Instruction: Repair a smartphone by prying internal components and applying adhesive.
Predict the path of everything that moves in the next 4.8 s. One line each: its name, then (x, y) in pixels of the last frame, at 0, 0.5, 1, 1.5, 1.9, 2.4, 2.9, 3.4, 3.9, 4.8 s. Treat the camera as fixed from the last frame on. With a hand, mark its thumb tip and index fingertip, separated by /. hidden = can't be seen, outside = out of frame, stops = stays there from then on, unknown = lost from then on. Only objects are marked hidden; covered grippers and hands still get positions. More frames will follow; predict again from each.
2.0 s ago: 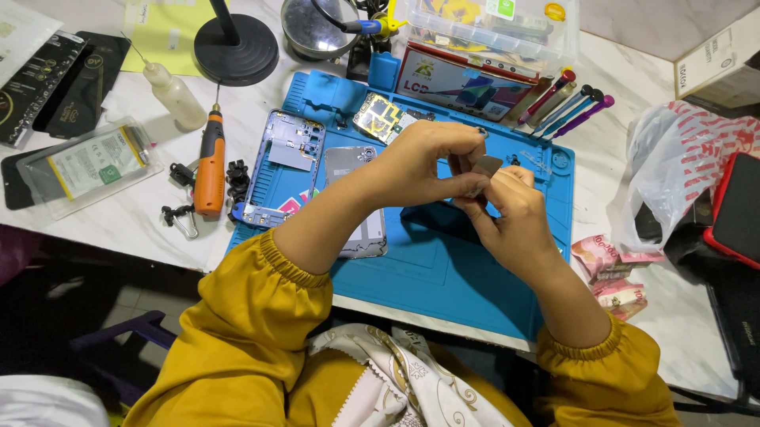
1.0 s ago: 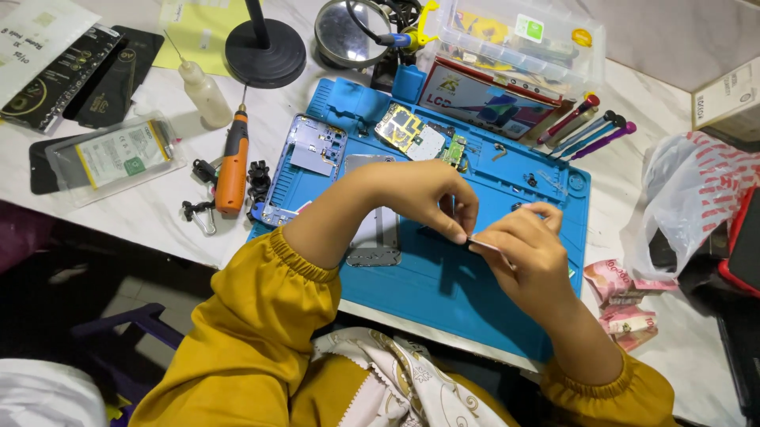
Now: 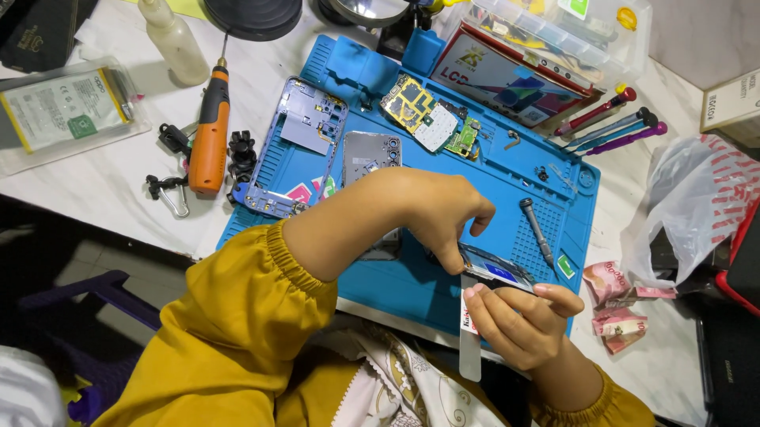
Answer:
black smartphone screen assembly: (482, 263) (475, 256) (474, 254) (473, 254) (474, 254) (483, 256) (478, 253) (493, 232) (508, 212) (545, 164)
flat metal pry tool: (470, 327) (506, 309) (526, 281) (539, 280) (540, 277) (530, 323) (561, 278) (611, 217) (604, 208) (565, 224)
left hand: (457, 273)/(470, 237) (459, 269)/(467, 236) (460, 260)/(468, 231) (459, 263)/(466, 234) (459, 264)/(467, 235) (461, 262)/(465, 235) (467, 252)/(466, 234) (442, 223)/(468, 187) (475, 170)/(518, 133) (561, 188)/(515, 112)
right hand: (476, 291)/(467, 297) (499, 286)/(495, 290) (503, 269)/(507, 278) (506, 271)/(508, 277) (506, 269)/(509, 274) (523, 303)/(519, 298) (519, 268)/(529, 273) (587, 206)/(588, 213) (596, 202)/(603, 201) (542, 215)/(546, 214)

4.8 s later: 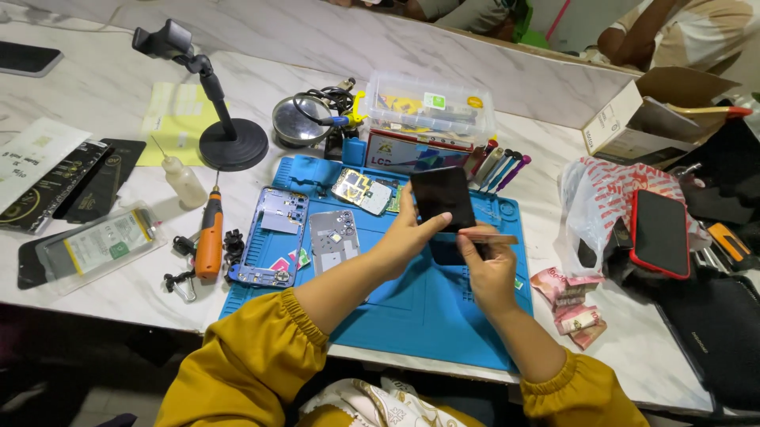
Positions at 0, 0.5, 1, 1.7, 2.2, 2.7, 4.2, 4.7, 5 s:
black smartphone screen assembly: (443, 199) (412, 222) (408, 224) (435, 227) (439, 225) (443, 225) (444, 244) (437, 244) (435, 246)
flat metal pry tool: (477, 238) (489, 271) (523, 252) (515, 246) (518, 259) (521, 261) (514, 287) (474, 311) (460, 311)
left hand: (453, 210)/(417, 173) (421, 194)/(403, 154) (406, 203)/(418, 148) (470, 241)/(436, 198) (466, 232)/(439, 208) (469, 233)/(441, 209) (460, 253)/(446, 210) stops
right hand: (459, 236)/(462, 235) (469, 264)/(469, 264) (513, 242)/(515, 238) (484, 233)/(491, 225) (489, 244)/(490, 236) (498, 249)/(494, 238) (480, 273)/(476, 260) (455, 284)/(458, 284) (456, 276)/(449, 281)

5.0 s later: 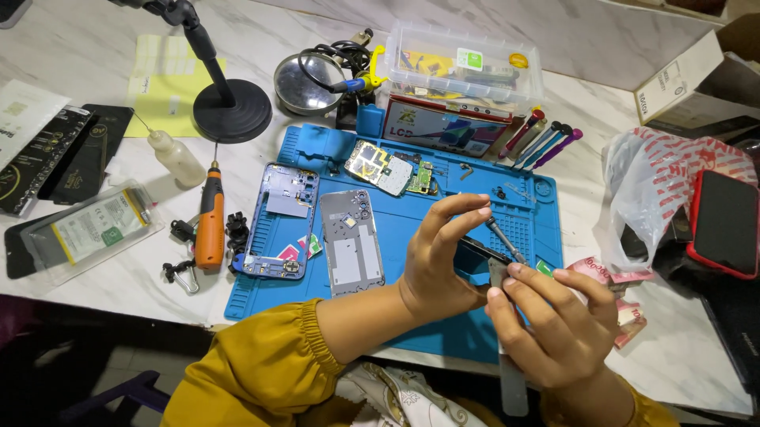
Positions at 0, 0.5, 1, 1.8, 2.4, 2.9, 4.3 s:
black smartphone screen assembly: (475, 254) (471, 253) (482, 261) (476, 267) (474, 253) (484, 258) (492, 272)
flat metal pry tool: (505, 338) (484, 328) (546, 295) (561, 273) (567, 232) (566, 300) (549, 352)
left hand: (508, 268)/(486, 213) (497, 266)/(483, 215) (505, 277)/(493, 228) (499, 276)/(488, 224) (497, 265)/(484, 212) (505, 268)/(491, 248) (527, 300)/(502, 275)
right hand: (502, 295)/(491, 297) (495, 299)/(473, 296) (515, 276)/(524, 276) (512, 267)/(516, 266) (517, 238)/(515, 236) (518, 274)/(528, 276) (521, 332)/(527, 335)

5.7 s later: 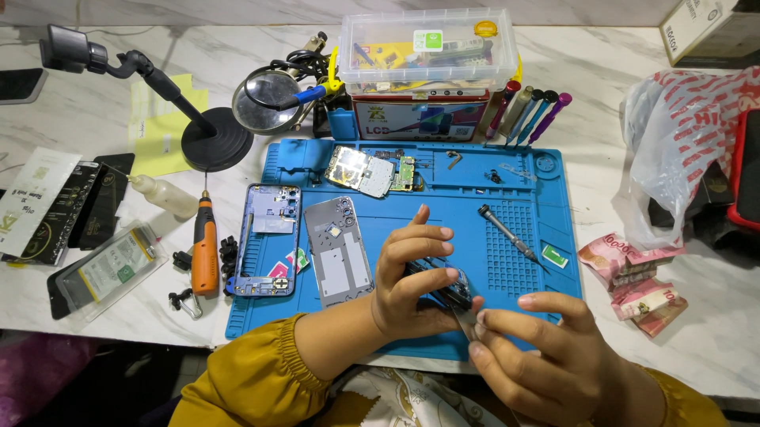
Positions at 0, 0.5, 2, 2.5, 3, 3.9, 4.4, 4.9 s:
black smartphone screen assembly: (444, 282) (445, 276) (446, 258) (450, 255) (448, 255) (436, 238) (433, 239) (436, 232)
flat metal pry tool: (493, 362) (544, 357) (558, 308) (556, 287) (543, 287) (511, 300) (492, 326) (504, 300)
left hand: (480, 310)/(453, 277) (484, 311)/(455, 271) (476, 282)/(469, 269) (461, 278)/(470, 278) (473, 280)/(457, 274) (439, 245)/(417, 247) (437, 245)/(415, 247) (458, 244)/(440, 213)
right hand: (491, 361)/(480, 360) (496, 322)/(496, 327) (505, 294)/(505, 294) (504, 285)/(503, 286) (498, 286)/(499, 284) (477, 271)/(470, 271) (465, 272)/(454, 285) (469, 274)/(468, 276)

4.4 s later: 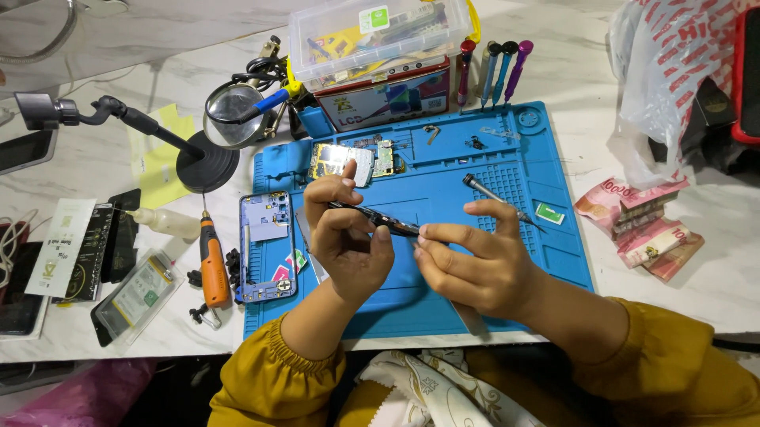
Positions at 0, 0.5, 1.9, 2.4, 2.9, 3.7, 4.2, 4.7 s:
black smartphone screen assembly: (382, 221) (389, 213) (388, 217) (386, 205) (385, 204) (386, 203) (387, 201) (396, 211)
flat metal pry tool: (454, 297) (464, 269) (474, 241) (469, 246) (453, 270) (454, 269) (471, 244) (482, 230)
left hand: (385, 226)/(369, 232) (416, 221)/(385, 194) (403, 208)/(382, 181) (411, 207)/(380, 171) (411, 212)/(381, 180) (410, 210)/(381, 178) (413, 214)/(385, 177) (412, 218)/(386, 180)
right hand: (419, 247)/(414, 262) (427, 249)/(425, 251) (433, 232)/(441, 235) (423, 230)/(430, 228) (417, 231)/(421, 247) (417, 236)/(420, 248) (430, 228)/(429, 234) (432, 223)/(434, 229)

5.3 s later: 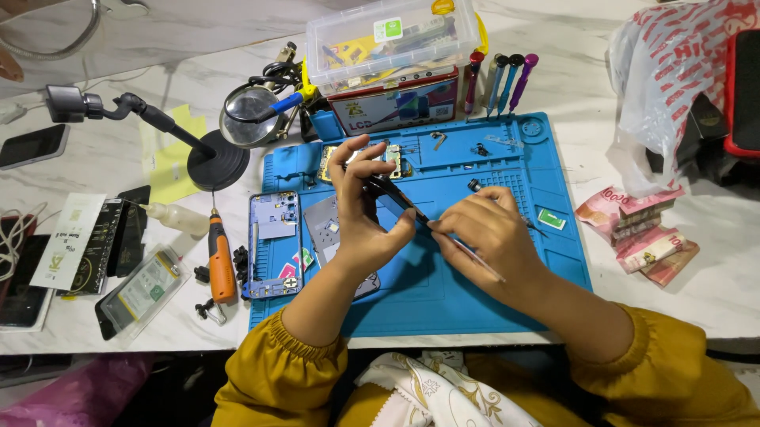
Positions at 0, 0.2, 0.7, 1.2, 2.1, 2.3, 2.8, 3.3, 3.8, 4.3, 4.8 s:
black smartphone screen assembly: (397, 199) (398, 200) (394, 197) (387, 196) (425, 204) (445, 216) (455, 229) (460, 226) stops
flat metal pry tool: (468, 253) (475, 240) (467, 246) (459, 255) (517, 205) (523, 193) (520, 216) (545, 221) (549, 224) (549, 229) hidden
left hand: (415, 207)/(391, 170) (416, 209)/(392, 173) (411, 203)/(384, 171) (394, 190)/(368, 160) (403, 179)/(388, 163) (419, 198)/(396, 185) (462, 242)/(454, 205) (450, 227)/(452, 207) (451, 225)/(450, 208) stops
right hand: (434, 233)/(437, 239) (437, 229)/(441, 238) (433, 227)/(437, 237) (431, 235)/(430, 238) (476, 207)/(480, 214) (487, 206)/(491, 212) (479, 226)/(484, 227) (496, 223)/(500, 223) (496, 224)/(502, 226) (511, 294)/(581, 335) (518, 233)/(522, 245)

